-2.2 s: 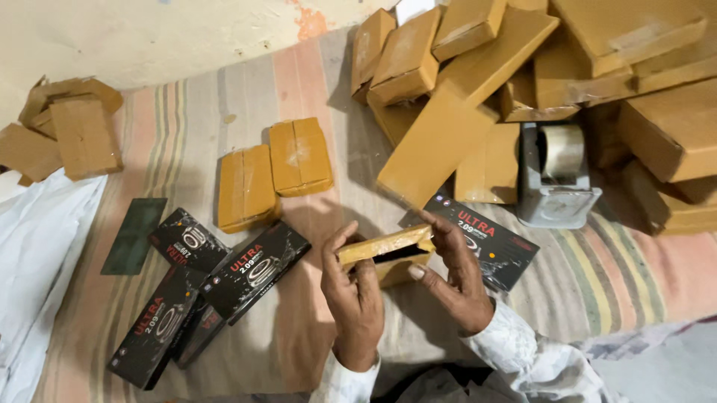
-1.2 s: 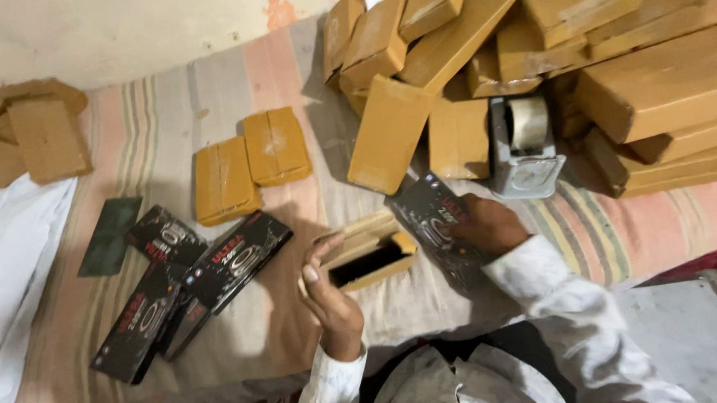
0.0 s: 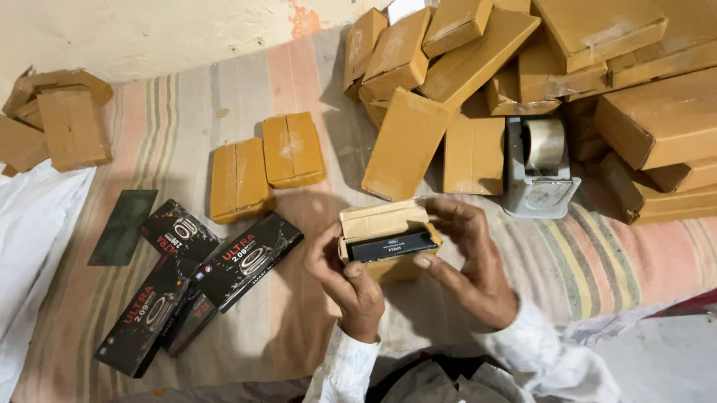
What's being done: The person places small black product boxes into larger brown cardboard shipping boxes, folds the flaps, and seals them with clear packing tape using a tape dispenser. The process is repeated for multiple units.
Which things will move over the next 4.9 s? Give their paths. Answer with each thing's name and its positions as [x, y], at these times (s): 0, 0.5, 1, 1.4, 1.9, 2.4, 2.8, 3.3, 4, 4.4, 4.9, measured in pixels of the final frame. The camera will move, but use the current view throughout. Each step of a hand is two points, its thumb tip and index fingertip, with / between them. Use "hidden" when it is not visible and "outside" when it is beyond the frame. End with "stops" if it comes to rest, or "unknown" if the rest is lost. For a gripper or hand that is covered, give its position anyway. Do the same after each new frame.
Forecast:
brown cardboard box with end flap: [388, 241] [386, 240] [385, 240] [384, 246] [382, 244] [379, 248] [384, 248] [424, 214] [402, 244] [401, 230] [401, 230]
black ULTRA product box: [390, 245] [388, 229] hidden hidden hidden hidden hidden hidden hidden hidden hidden
left hand: [353, 270]/[331, 233] [332, 231]/[320, 210] [338, 228]/[352, 217] [348, 223]/[355, 216] [350, 233]/[357, 221] [351, 244]/[348, 230] [358, 248]/[357, 237] [441, 240]/[410, 198] [458, 284]/[469, 246] [510, 264]/[515, 256] [497, 262]/[493, 264]
right hand: [421, 255]/[437, 204] [427, 213]/[428, 199] [421, 215]/[405, 213] [410, 215]/[403, 211] [407, 218]/[397, 214] [398, 226]/[386, 218] [402, 235]/[384, 225] [447, 231]/[441, 218] [536, 190]/[557, 178] [543, 181]/[562, 168] [564, 228]/[582, 223]

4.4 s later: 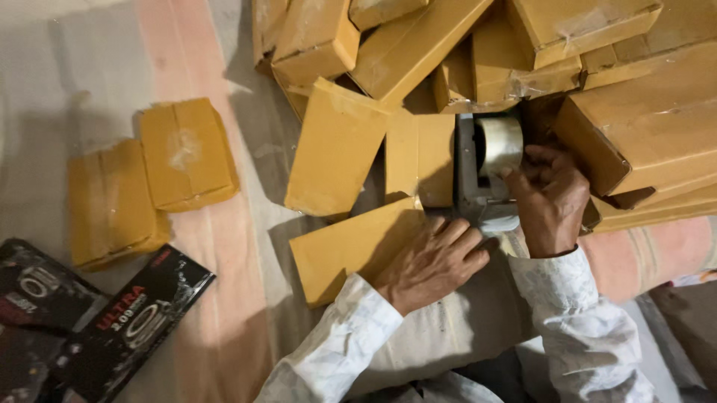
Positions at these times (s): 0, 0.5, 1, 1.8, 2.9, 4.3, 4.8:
brown cardboard box with end flap: [353, 250] [353, 250] [353, 250] [381, 263] [317, 252] [316, 248] [355, 246]
strip of clear tape: hidden [507, 227] [497, 246] [481, 275] hidden [388, 184] [394, 253]
left hand: [466, 262]/[472, 252] [454, 263]/[450, 264] [452, 261]/[456, 257] [407, 277]/[422, 180] [299, 249]/[280, 190] [331, 251]/[317, 228] [363, 258]/[342, 244]
right hand: [508, 172]/[527, 155] [528, 229]/[546, 223] [519, 246]/[515, 241] [488, 277]/[478, 258] [393, 226]/[439, 136] [380, 224]/[421, 144] [405, 264]/[434, 215]

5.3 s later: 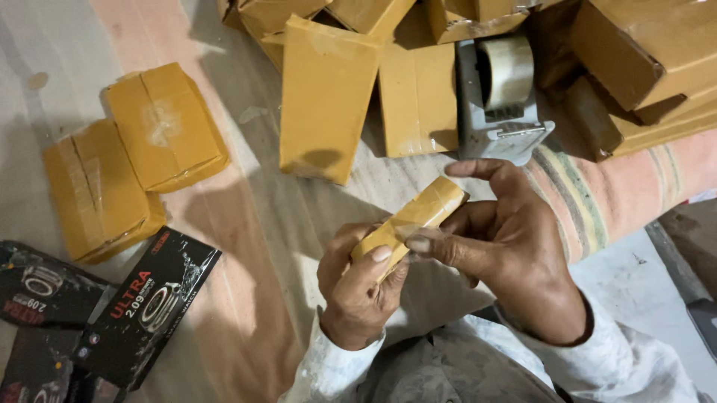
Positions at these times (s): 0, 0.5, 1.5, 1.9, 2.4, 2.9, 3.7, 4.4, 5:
brown cardboard box with end flap: [409, 227] [419, 232] [344, 224] [345, 222] [341, 220] [339, 212] [339, 220] [335, 213] [363, 233]
strip of clear tape: [412, 232] [439, 245] hidden hidden hidden hidden hidden hidden hidden
left hand: [408, 252]/[383, 243] [414, 254]/[424, 251] [282, 228]/[271, 207] [314, 225]/[294, 199] [313, 208]/[287, 209] [307, 200]/[283, 196] [300, 210]/[266, 203] [332, 227]/[281, 205] [272, 239]/[251, 220]
right hand: [428, 240]/[460, 176] [437, 223]/[441, 181] [366, 179]/[371, 156] [359, 212]/[379, 172] [338, 196]/[356, 175] [348, 192]/[357, 174] [354, 191]/[361, 170] [350, 200]/[371, 170] [405, 214]/[408, 192]

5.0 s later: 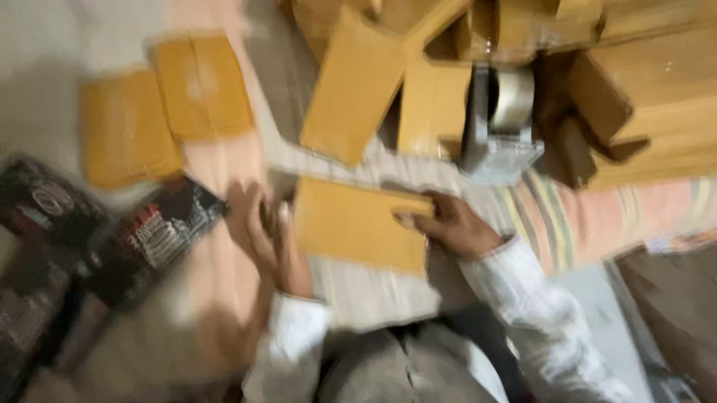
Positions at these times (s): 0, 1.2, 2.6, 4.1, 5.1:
brown cardboard box with end flap: [361, 224] [113, 139] stops
brown cardboard box with top flaps: [204, 86] [204, 86] [204, 86] [323, 197] [319, 193]
left hand: [280, 211]/[260, 193] [296, 198]/[302, 198] [249, 203]/[244, 198] [287, 236]/[291, 227] [321, 218]/[297, 172]
right hand: [405, 209]/[409, 192] [362, 167]/[355, 157] [407, 68]/[399, 51] [373, 201]/[374, 202] [335, 188]/[341, 145]

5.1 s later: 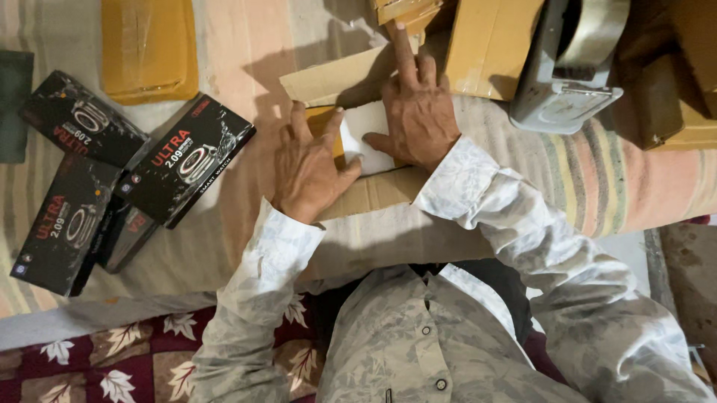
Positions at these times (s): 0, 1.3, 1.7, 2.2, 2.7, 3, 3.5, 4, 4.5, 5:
brown cardboard box with top flaps: [358, 134] [361, 142] [376, 139] [385, 134] [384, 135] [362, 146] [365, 146] [369, 149] [361, 142] [367, 149]
black ULTRA product box: [187, 159] [187, 159] [196, 123] [316, 111] [382, 131] [376, 146] [351, 142] [351, 148] [345, 144] [362, 131]
left hand: [357, 163]/[337, 109] [246, 149]/[225, 132] [238, 163]/[175, 90] [358, 160]/[328, 91] [373, 186]/[379, 79] [381, 201]/[381, 121] [337, 193]/[289, 128] [337, 203]/[294, 141] [292, 200]/[281, 113] [323, 155]/[305, 132]
right hand: [376, 131]/[389, 81] [373, 179]/[367, 128] [372, 183]/[368, 126] [382, 173]/[387, 118] [419, 146]/[409, 117] [473, 88]/[473, 73] [412, 186]/[419, 153] [422, 209]/[410, 191] [413, 207]/[403, 163] [405, 159]/[431, 95]

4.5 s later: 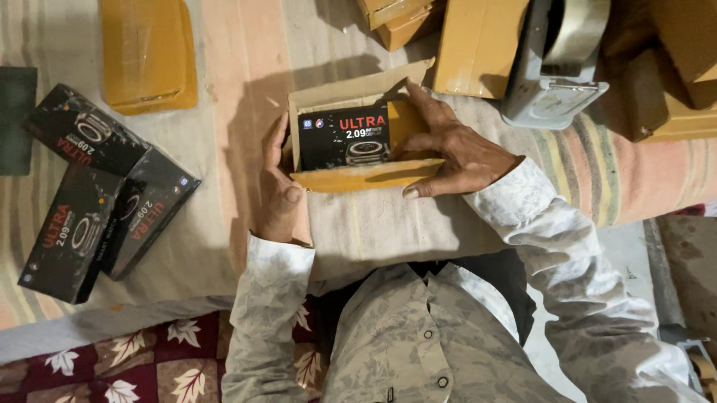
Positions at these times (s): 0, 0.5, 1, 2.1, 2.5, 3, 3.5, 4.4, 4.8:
brown cardboard box with top flaps: [361, 134] [367, 141] [371, 135] [369, 140] [369, 140] [369, 140] [369, 140] [394, 169] [399, 179]
black ULTRA product box: [345, 137] [362, 124] [374, 128] [373, 135] [373, 135] [373, 135] [373, 135] hidden hidden
strip of clear tape: hidden hidden hidden hidden [560, 88] [540, 130] [559, 173] [379, 140] [426, 103]
left hand: [295, 193]/[284, 110] [326, 150]/[307, 128] [335, 116]/[321, 103] [524, 138]/[526, 124] [507, 136]/[533, 118] [498, 142]/[526, 126] [462, 204]/[478, 198] [354, 146]/[340, 123] [389, 184]/[385, 145]
right hand: [414, 197]/[405, 156] [405, 150]/[429, 87] [415, 137]/[411, 118] [571, 57]/[616, 38] [585, 84]/[611, 72] [554, 119]/[549, 130] [563, 161]/[565, 174] [393, 141]/[380, 97] [417, 111]/[416, 84]

